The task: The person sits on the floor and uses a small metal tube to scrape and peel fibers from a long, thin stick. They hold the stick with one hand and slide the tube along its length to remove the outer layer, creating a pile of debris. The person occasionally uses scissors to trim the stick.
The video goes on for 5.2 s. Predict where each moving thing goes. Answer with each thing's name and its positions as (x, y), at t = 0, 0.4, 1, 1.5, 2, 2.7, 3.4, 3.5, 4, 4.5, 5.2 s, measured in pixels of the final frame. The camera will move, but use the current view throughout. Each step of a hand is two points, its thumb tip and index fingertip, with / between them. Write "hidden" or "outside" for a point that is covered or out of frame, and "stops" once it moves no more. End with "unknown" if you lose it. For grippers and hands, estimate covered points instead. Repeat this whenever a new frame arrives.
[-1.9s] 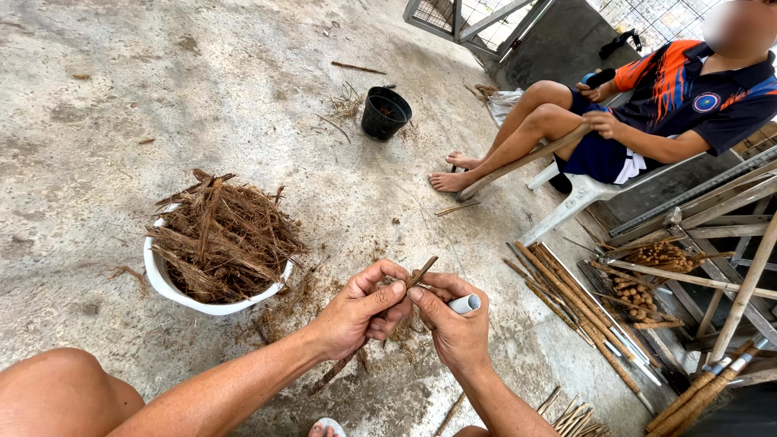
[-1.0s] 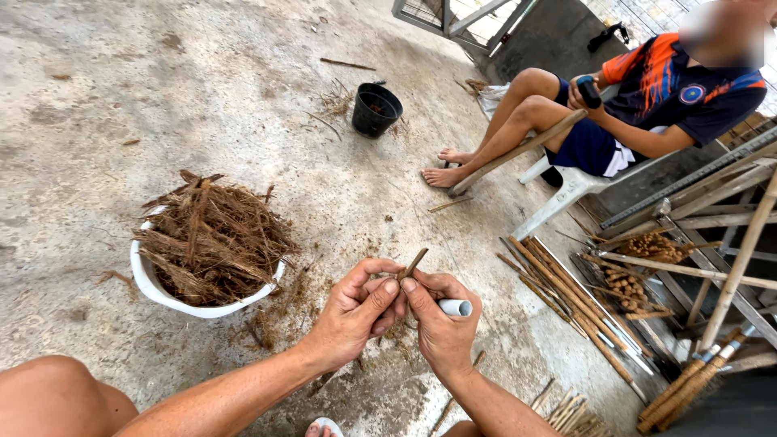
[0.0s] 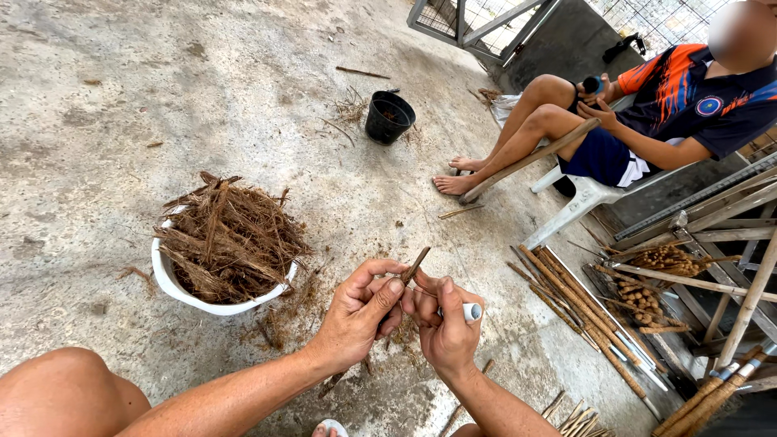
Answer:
thin brown fiber-wrapped stick: (381, 313) (385, 310) (381, 318) (370, 312) (370, 296) (295, 307) (345, 290) (344, 291) (341, 302) (344, 297) (348, 291)
small pale gray tube: (465, 312) (462, 305) (457, 308) (457, 303) (478, 300) (407, 318) (391, 335) (391, 336) (391, 340) (399, 338) (399, 342)
left hand: (396, 286)/(409, 271) (396, 289)/(408, 273) (398, 288)/(407, 282) (392, 277)/(403, 269) (390, 276)/(402, 262) (386, 294)/(392, 297) (375, 257)/(374, 262) (374, 256)/(373, 260) (371, 254)/(370, 257) (369, 250)/(366, 253) (364, 243)/(365, 240)
right hand: (450, 281)/(416, 291) (420, 288)/(415, 283) (414, 284)/(413, 280) (428, 284)/(425, 267) (451, 289)/(455, 307) (394, 325)/(408, 320) (383, 342)/(395, 325) (384, 343)/(395, 327) (374, 344)/(392, 334) (378, 337)/(397, 334) (377, 339)/(396, 335)

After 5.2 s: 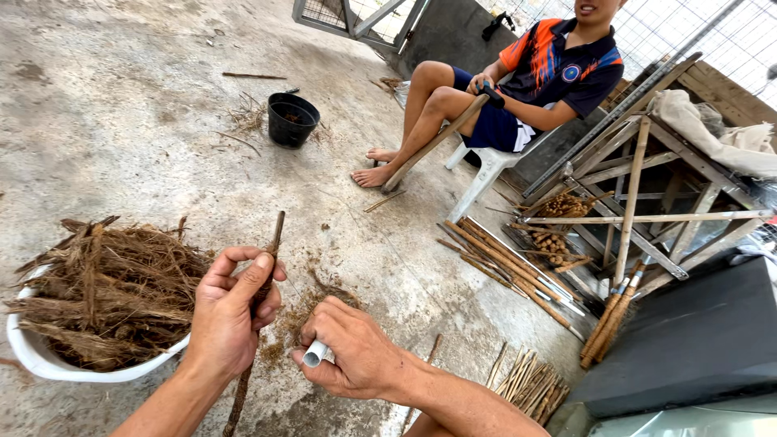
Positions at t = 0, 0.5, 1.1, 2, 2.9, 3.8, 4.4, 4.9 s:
thin brown fiber-wrapped stick: (255, 316) (251, 315) (259, 327) (259, 285) (249, 288) (216, 332) (282, 295) (276, 284)
small pale gray tube: (317, 353) (325, 344) (362, 279) (322, 358) (348, 320) (351, 299) (317, 337) (329, 317)
left hand: (262, 261)/(263, 257) (247, 254)/(242, 251) (280, 290)/(284, 291) (285, 269)/(288, 266) (269, 262)/(275, 250) (308, 320)/(314, 314) (301, 281)/(297, 275) (301, 271)/(299, 256)
right hand: (294, 357)/(313, 347) (301, 351)/(317, 343) (331, 293)/(353, 295) (301, 343)/(329, 343) (321, 323)/(330, 326) (336, 304)/(353, 303) (305, 339)/(321, 320) (308, 323)/(324, 319)

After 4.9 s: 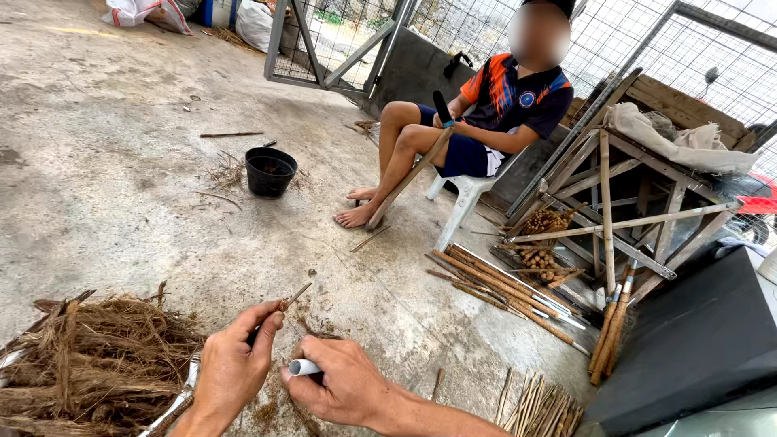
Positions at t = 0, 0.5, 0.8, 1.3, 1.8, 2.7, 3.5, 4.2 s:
thin brown fiber-wrapped stick: (253, 337) (251, 315) (269, 331) (197, 379) (180, 367) (175, 389) (213, 383) (198, 382)
small pale gray tube: (305, 367) (312, 374) (325, 397) (353, 392) (362, 315) (361, 320) (372, 350) (341, 368)
left hand: (277, 321)/(274, 305) (275, 299)/(277, 286) (292, 297)/(290, 286) (268, 292)/(265, 274) (252, 309)/(256, 295) (269, 334)/(281, 335) (277, 334)/(284, 325) (293, 361)/(297, 365)
right hand: (283, 376)/(301, 369) (275, 383)/(310, 370) (282, 395)/(316, 388) (316, 384)/(328, 377) (327, 316)/(319, 317) (324, 322)/(317, 335) (330, 337)/(324, 336) (320, 353)/(318, 341)

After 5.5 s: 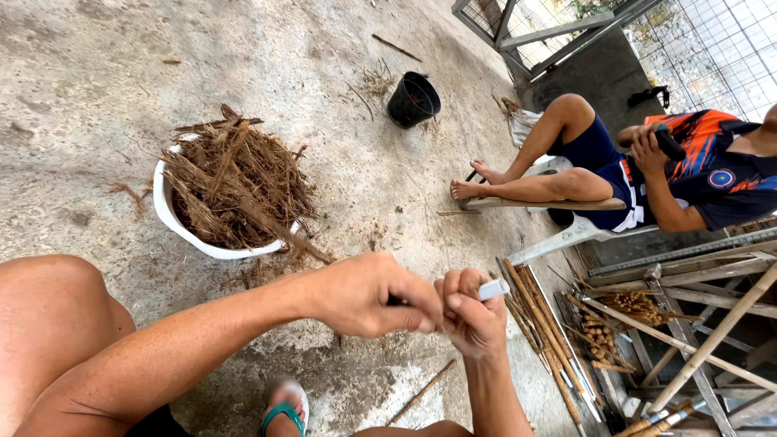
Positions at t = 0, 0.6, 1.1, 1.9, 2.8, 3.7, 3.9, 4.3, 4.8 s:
thin brown fiber-wrapped stick: (330, 261) (348, 208) (345, 206) (360, 226) (328, 258) (252, 225) (241, 221) (247, 226) (329, 240)
small pale gray tube: (492, 290) (425, 365) (471, 339) (446, 356) (458, 299) (465, 283) (491, 296) (402, 383) (413, 395)
left hand: (422, 326)/(436, 327) (389, 199)/(398, 193) (391, 192)/(397, 174) (393, 214)/(397, 205) (424, 295)/(413, 267) (387, 236)/(377, 240) (357, 218)/(349, 222) (342, 227)/(333, 228) (387, 262)/(381, 265)
right hand: (452, 299)/(471, 307) (397, 321)/(422, 344) (444, 299)/(450, 286) (404, 322)/(407, 315) (429, 285)/(423, 296) (429, 285)/(423, 285) (468, 295)/(456, 293) (395, 381)/(401, 382) (417, 302)/(418, 283)

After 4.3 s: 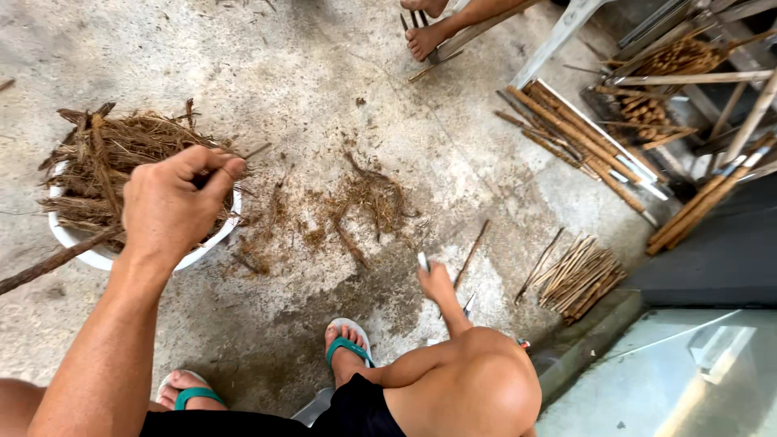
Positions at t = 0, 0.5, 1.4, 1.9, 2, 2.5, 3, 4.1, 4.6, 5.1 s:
thin brown fiber-wrapped stick: (117, 231) (201, 201) (169, 211) (107, 190) (88, 193) (140, 212) (173, 204) (159, 210) (162, 206) (162, 204)
small pale gray tube: (424, 262) (392, 303) hidden hidden hidden hidden hidden hidden hidden hidden
left hand: (234, 166)/(229, 172) (290, 185)/(289, 190) (283, 174)/(279, 173) (156, 121)/(163, 112) (137, 122)/(149, 113) (157, 137)/(196, 142) (159, 139)/(201, 158) (137, 143)/(183, 156) stops
right hand: (419, 261)/(428, 257) (375, 196)/(372, 173) (319, 83)/(303, 74) (238, 172)/(215, 170) (244, 173)/(219, 158) (203, 193)/(197, 179) (186, 163)/(171, 143) (189, 193)/(190, 175) (179, 189)/(167, 175) (174, 177)/(141, 145)

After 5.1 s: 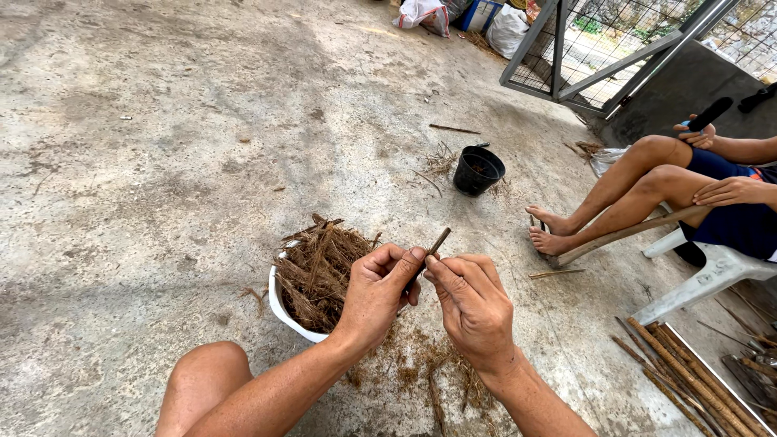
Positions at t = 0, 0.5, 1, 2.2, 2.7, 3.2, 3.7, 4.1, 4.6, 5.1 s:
thin brown fiber-wrapped stick: (404, 289) (404, 289) (404, 288) (394, 281) (376, 301) (370, 293) (371, 261) (365, 279) (362, 281) (356, 274)
left hand: (417, 254)/(424, 270) (417, 253)/(429, 263) (417, 254)/(424, 269) (412, 247)/(419, 260) (399, 237)/(404, 242) (393, 229)/(400, 222) (406, 243)/(417, 231) (418, 260)/(427, 251) (426, 271)/(430, 256) (431, 271)/(434, 257)
right hand: (428, 277)/(430, 257) (429, 275)/(433, 264) (422, 284)/(417, 281) (424, 285)/(426, 275) (419, 337)/(428, 337) (444, 367)/(452, 382) (468, 284)/(470, 278) (431, 326)/(466, 353) (414, 360)/(448, 387) (420, 362)/(453, 395)

